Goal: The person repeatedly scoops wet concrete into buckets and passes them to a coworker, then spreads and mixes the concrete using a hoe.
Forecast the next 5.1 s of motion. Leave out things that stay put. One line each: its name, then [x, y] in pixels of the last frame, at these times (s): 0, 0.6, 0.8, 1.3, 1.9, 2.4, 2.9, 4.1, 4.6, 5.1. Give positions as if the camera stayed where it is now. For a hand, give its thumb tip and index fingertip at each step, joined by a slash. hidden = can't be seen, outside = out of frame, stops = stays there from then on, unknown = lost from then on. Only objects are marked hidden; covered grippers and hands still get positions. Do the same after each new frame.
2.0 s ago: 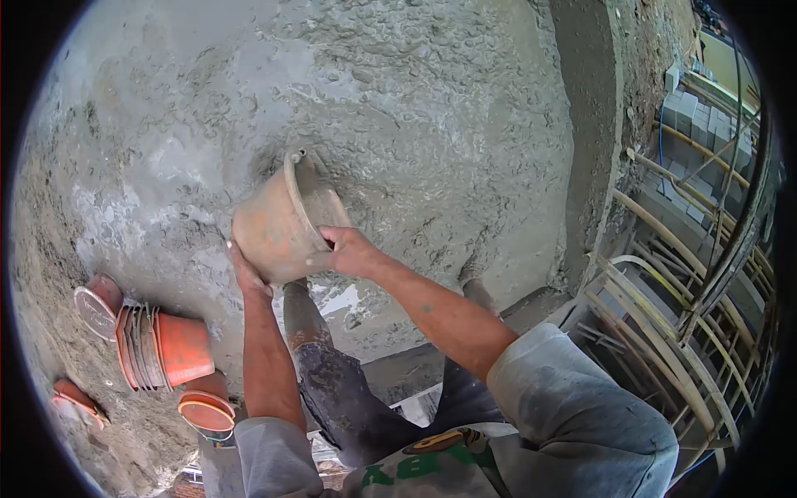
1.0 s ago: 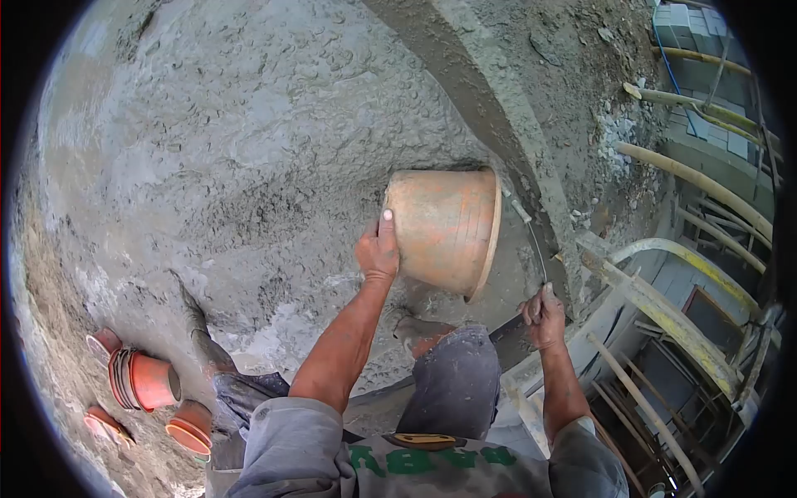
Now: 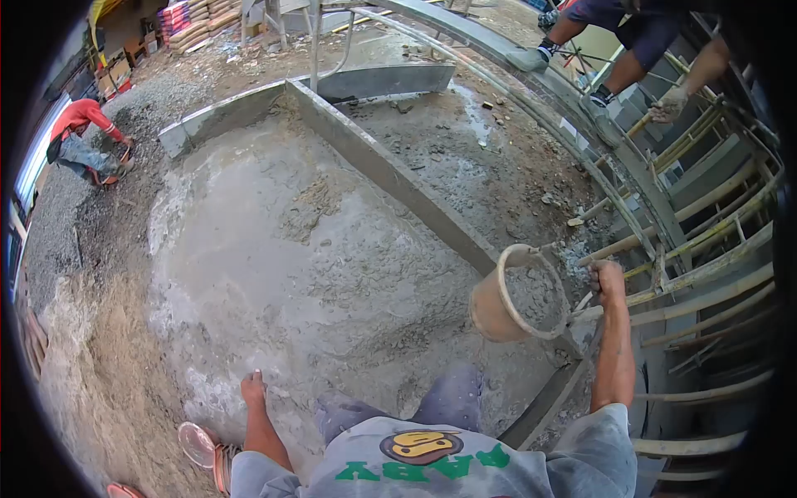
faded orange cement-coated bucket: [519, 296] [597, 168] [602, 133] hidden hidden hidden hidden hidden hidden hidden
orange bucket with wire handle: [220, 469] [220, 469] [220, 469] [220, 469] [220, 469] [220, 469] [220, 469] [274, 461] [407, 419] [454, 336]
left hand: [255, 370]/[259, 377] [378, 315]/[371, 321] [356, 340]/[354, 345] [261, 455]/[271, 457] outside [256, 496]/[266, 493] [328, 436]/[327, 427] [289, 389]/[294, 378] [412, 307]/[407, 302] [429, 301]/[413, 301]
right hand: [592, 264]/[595, 270] [664, 94]/[665, 102] [663, 102]/[666, 100] [475, 310]/[478, 311] [218, 293]/[222, 288] [136, 321]/[139, 319] [140, 375]/[141, 375] [291, 492]/[291, 488] [402, 439]/[403, 438] [436, 365]/[441, 357]

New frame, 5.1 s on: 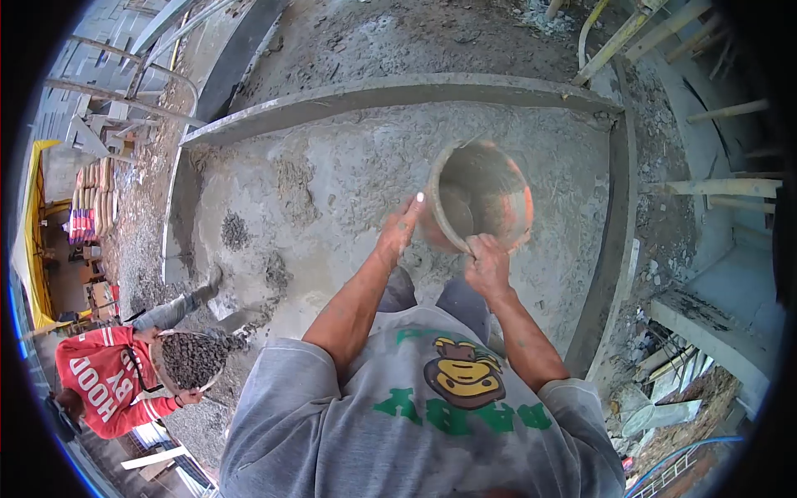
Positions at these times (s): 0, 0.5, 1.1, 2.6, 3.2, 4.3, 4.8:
orange bucket with wire handle: [478, 199] [434, 213] [332, 189] [475, 157] [527, 105] hidden hidden
left hand: [419, 205]/[411, 209] [389, 230]/[385, 220] [274, 204]/[281, 204] [450, 158]/[445, 167] [331, 200]/[330, 206] [277, 269]/[282, 272] [263, 188]/[267, 191]
right hand: [475, 256]/[473, 246] [478, 176]/[488, 159] [317, 201]/[319, 196] [528, 142]/[537, 150] [557, 78]/[564, 80] [379, 17]/outside [452, 368]/[457, 362]

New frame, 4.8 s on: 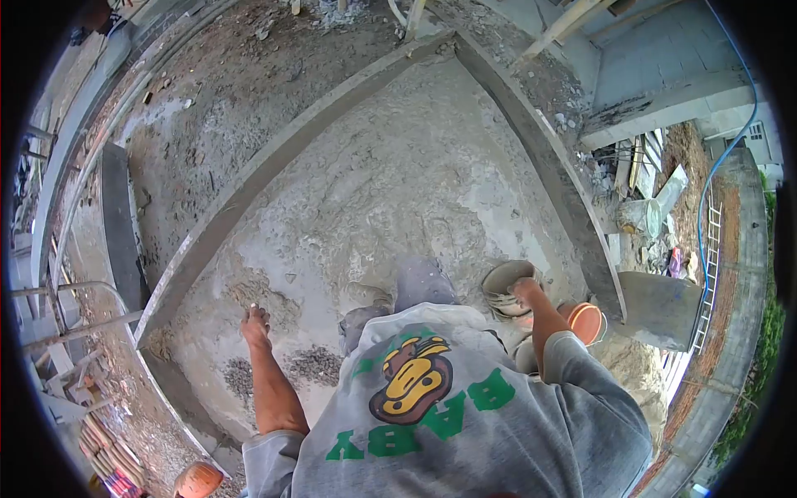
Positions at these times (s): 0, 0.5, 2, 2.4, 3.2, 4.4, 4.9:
stack of cement-coated buckets: [511, 291] [520, 293] [550, 301] stops
left hand: [255, 306]/[259, 307] [382, 270]/[374, 272] [480, 209]/[472, 214] [449, 263]/[438, 263] [446, 462]/[445, 457] [474, 411]/[471, 401] [488, 382]/[482, 378]
right hand: [516, 299]/[515, 293] [539, 306]/[536, 306] [556, 367]/[554, 369] [580, 329]/[580, 331] [451, 338]/[451, 334] outside [456, 487]/[452, 485]

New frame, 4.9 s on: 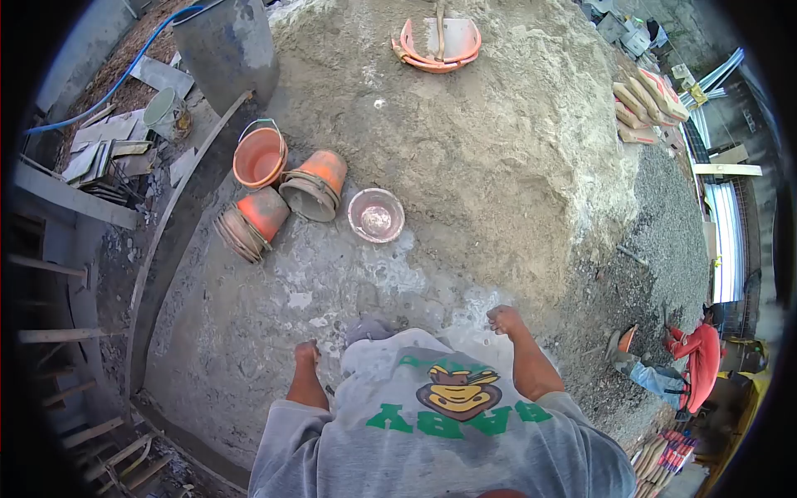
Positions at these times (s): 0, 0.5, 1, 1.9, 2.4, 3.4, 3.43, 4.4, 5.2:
wooden-handled hoe: [440, 27] [440, 27] [440, 27] outside [370, 47] [240, 348] [236, 346] [211, 317] [182, 304]
left hand: [317, 338]/[317, 342] [321, 203]/[323, 210] [396, 81]/[396, 88] [388, 63]/[383, 74] [521, 352]/[520, 349] [437, 442]/[438, 435] [431, 441]/[434, 434] [188, 341]/[192, 346] [179, 339]/[185, 345]
right hand: [489, 315]/[490, 316] [496, 194]/[493, 195] [438, 46]/[441, 50] outside [414, 35]/[417, 35] [242, 335]/[243, 332] [240, 337]/[241, 333] [225, 322]/[231, 326] [178, 281]/[181, 283]

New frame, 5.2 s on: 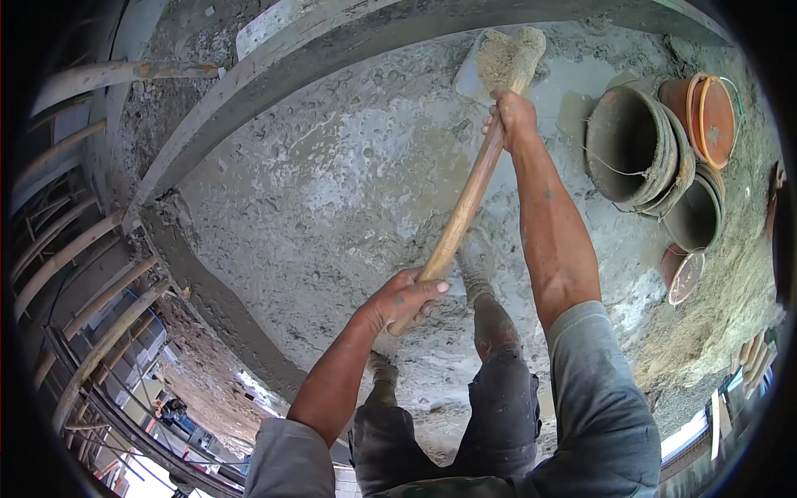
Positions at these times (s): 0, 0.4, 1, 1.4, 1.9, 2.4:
wooden-handled hoe: [481, 172] [347, 257] [349, 378] [494, 233] [429, 243] [347, 361]
left hand: [444, 288]/[436, 295] [333, 355]/[334, 356] [343, 456]/[340, 455] [436, 347]/[435, 342] [392, 347]/[388, 343] [333, 440]/[330, 438]
right hand: [494, 100]/[495, 107] [358, 190]/[362, 191] [339, 372]/[343, 370] [502, 179]/[505, 183] [443, 180]/[444, 183] [349, 337]/[348, 340]

